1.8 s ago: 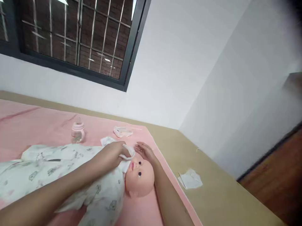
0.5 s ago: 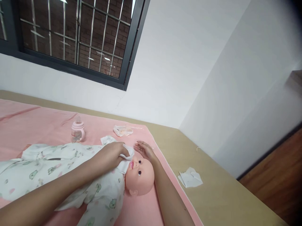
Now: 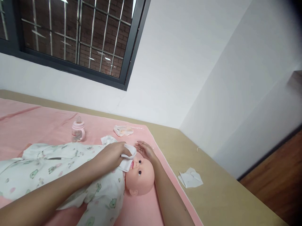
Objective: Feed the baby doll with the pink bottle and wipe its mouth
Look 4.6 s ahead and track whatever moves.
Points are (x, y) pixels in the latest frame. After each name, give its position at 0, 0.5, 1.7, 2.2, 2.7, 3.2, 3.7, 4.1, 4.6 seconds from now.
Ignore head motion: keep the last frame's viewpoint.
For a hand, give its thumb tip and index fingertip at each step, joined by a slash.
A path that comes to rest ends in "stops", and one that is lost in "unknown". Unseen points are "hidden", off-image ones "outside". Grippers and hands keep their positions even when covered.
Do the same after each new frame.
white folded wipe: (128, 157) (129, 164) (126, 153) (123, 138) (138, 138) (141, 138) (125, 121) (127, 126) (127, 129)
left hand: (121, 160)/(120, 164) (124, 166)/(133, 169) (122, 149)/(123, 153) (123, 144)/(126, 130) (114, 128)/(113, 122) (101, 120)/(101, 116) (87, 112)/(86, 111) (89, 113)/(87, 113) (85, 111)/(83, 108)
right hand: (139, 143)/(139, 142) (139, 143)/(139, 142) (144, 134)/(144, 132) (132, 134)/(127, 133) (143, 136)/(140, 133) (141, 136)/(140, 133) (132, 124)/(130, 119) (132, 127)/(131, 123) (142, 128)/(141, 125)

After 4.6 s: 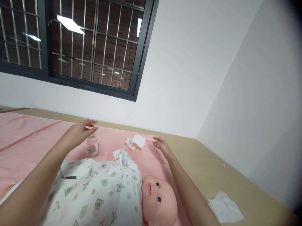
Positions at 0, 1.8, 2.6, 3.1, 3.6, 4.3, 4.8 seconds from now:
pink baby bottle: (92, 145) (112, 134) (130, 152) (164, 152) (167, 161) stops
clear bottle cap: hidden (167, 142) (142, 141) (166, 140) (169, 152) stops
left hand: (98, 127)/(96, 124) (114, 138)/(111, 123) (127, 159)/(129, 133) outside outside (167, 217)/(186, 215) (170, 215)/(179, 213)
right hand: (154, 141)/(153, 138) (164, 144)/(169, 135) (124, 159)/(145, 132) (164, 150)/(168, 135) (168, 159)/(171, 147) (168, 160)/(172, 148) (167, 159)/(175, 148)

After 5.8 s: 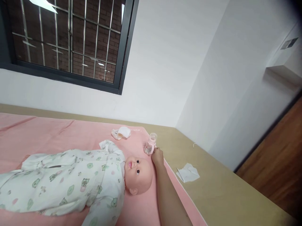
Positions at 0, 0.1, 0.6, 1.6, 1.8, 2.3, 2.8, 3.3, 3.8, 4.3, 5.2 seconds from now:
pink baby bottle: (150, 146) (150, 146) (150, 146) (150, 146) (150, 146) (150, 146) (150, 146) (150, 146) (150, 146) (149, 144) (112, 139)
clear bottle cap: (153, 137) (153, 137) (153, 137) (153, 137) (153, 137) (153, 137) (153, 137) (153, 137) (153, 137) (153, 136) (122, 133)
left hand: (150, 180)/(153, 182) (147, 182)/(151, 185) (142, 173)/(146, 184) (149, 180)/(153, 186) (146, 180)/(149, 187) (146, 178)/(147, 186) (145, 182)/(150, 184) (147, 181)/(150, 187) (145, 178)/(152, 184) (142, 168)/(149, 180) (108, 146)/(116, 129)
right hand: (154, 151)/(151, 151) (154, 151)/(151, 151) (154, 152)/(152, 151) (155, 151)/(153, 149) (154, 151)/(152, 150) (153, 151)/(152, 148) (154, 151)/(152, 150) (154, 151)/(152, 150) (162, 141)/(160, 138) (151, 139)/(155, 132) (112, 144)/(121, 125)

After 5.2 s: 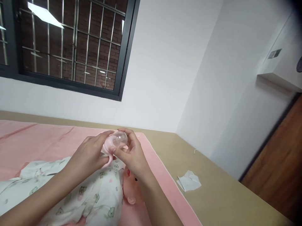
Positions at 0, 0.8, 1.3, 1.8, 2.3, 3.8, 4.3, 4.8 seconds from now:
pink baby bottle: (110, 146) (109, 149) (109, 149) (103, 144) (83, 134) hidden (75, 142) (76, 142)
clear bottle cap: (120, 139) (120, 143) (121, 143) (137, 134) (149, 153) stops
left hand: (106, 152)/(114, 136) (100, 156)/(112, 145) (101, 156)/(113, 144) (97, 149)/(106, 139) (85, 133)/(86, 129) unknown
right hand: (109, 150)/(118, 131) (111, 152)/(117, 136) (112, 152)/(118, 136) (130, 136)/(136, 126) (148, 154)/(149, 147) (149, 150)/(152, 150) (149, 150)/(152, 149) (151, 148)/(151, 148)

